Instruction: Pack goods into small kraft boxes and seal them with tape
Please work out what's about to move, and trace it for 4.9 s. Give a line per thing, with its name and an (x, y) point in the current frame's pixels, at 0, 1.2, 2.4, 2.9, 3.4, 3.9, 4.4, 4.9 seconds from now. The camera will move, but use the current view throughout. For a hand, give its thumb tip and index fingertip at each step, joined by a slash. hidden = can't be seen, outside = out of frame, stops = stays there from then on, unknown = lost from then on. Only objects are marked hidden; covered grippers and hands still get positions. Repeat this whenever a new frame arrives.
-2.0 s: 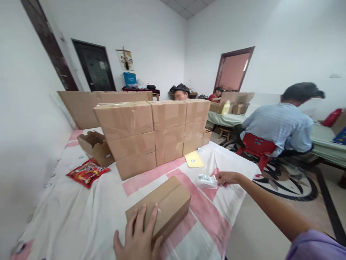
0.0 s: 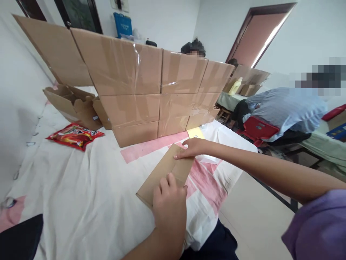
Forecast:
small kraft box: (165, 176) (229, 127) hidden hidden hidden hidden hidden hidden
small kraft box: (73, 107) (73, 107) (73, 107) (73, 107) (65, 97) outside (150, 171) (158, 165)
red snack packet: (75, 136) (75, 136) (75, 136) (70, 132) (71, 126) (94, 154) (146, 216) (149, 204)
right hand: (176, 159)/(182, 145) (234, 130)/(246, 126) (160, 159)/(156, 157) (82, 136)/(78, 128) (63, 106)/(66, 106) outside (189, 178)/(193, 178) (176, 202)/(179, 202)

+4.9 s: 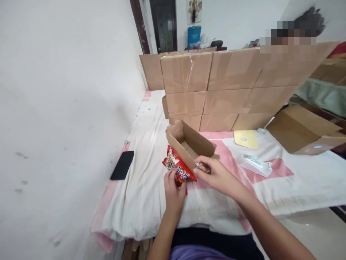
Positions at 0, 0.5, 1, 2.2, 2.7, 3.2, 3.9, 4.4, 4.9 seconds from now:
small kraft box: (190, 145) (197, 143) (197, 143) (193, 141) (193, 142) (192, 142) (199, 137) (193, 136) (201, 166)
red snack packet: (178, 167) (184, 164) (203, 162) (203, 162) (203, 162) (203, 162) (193, 163) (186, 188) (192, 174)
small white label sticker: (203, 166) (203, 166) (203, 166) (201, 164) (247, 149) (251, 146) (255, 143) stops
left hand: (182, 181)/(177, 170) (182, 181)/(176, 170) (195, 175)/(184, 155) (198, 164)/(196, 151) (198, 163)/(195, 152) (197, 163)/(195, 152) (192, 158)/(195, 142) (175, 146)/(181, 148) (180, 148)/(181, 158)
right hand: (195, 170)/(198, 172) (215, 178)/(212, 173) (208, 171)/(207, 164) (206, 165)/(205, 163) (249, 150)/(250, 152) unknown

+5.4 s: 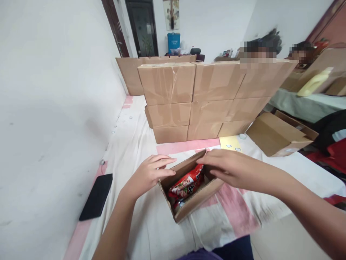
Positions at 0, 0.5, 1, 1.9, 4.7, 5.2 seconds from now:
small kraft box: (189, 186) (194, 188) (193, 189) (192, 188) hidden (208, 187)
piece of clear tape: hidden hidden hidden hidden (263, 169) (222, 160)
left hand: (162, 168)/(175, 175) (169, 219)/(168, 198) (164, 200)/(158, 181) (178, 201)/(179, 182) unknown
right hand: (211, 168)/(204, 161) (228, 185)/(224, 173) (221, 185)/(225, 163) (251, 169)/(251, 172) (259, 172)/(267, 172) (222, 172)/(227, 165)

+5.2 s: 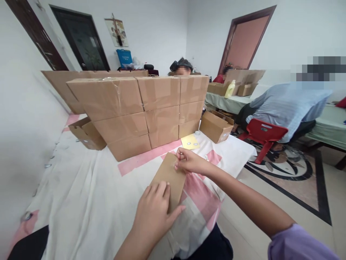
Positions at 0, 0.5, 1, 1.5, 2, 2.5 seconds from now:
piece of clear tape: (176, 155) (166, 173) (163, 174) (173, 164) stops
left hand: (178, 203)/(169, 187) (165, 175)/(165, 176) (161, 172)/(159, 183) (172, 161)/(165, 169) (176, 164)/(169, 171) (172, 163)/(162, 165)
right hand: (177, 165)/(181, 158) (170, 174)/(172, 172) (173, 162)/(165, 153) (178, 160)/(170, 152) (179, 160)/(171, 153) (178, 165)/(172, 153)

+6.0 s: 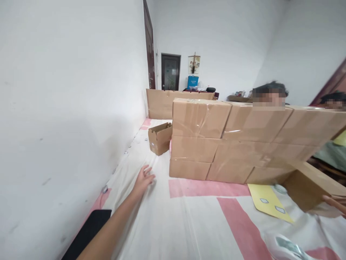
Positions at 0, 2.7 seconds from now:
small kraft box: (161, 138) (123, 168)
left hand: (156, 173)/(149, 166) (128, 192)/(107, 184)

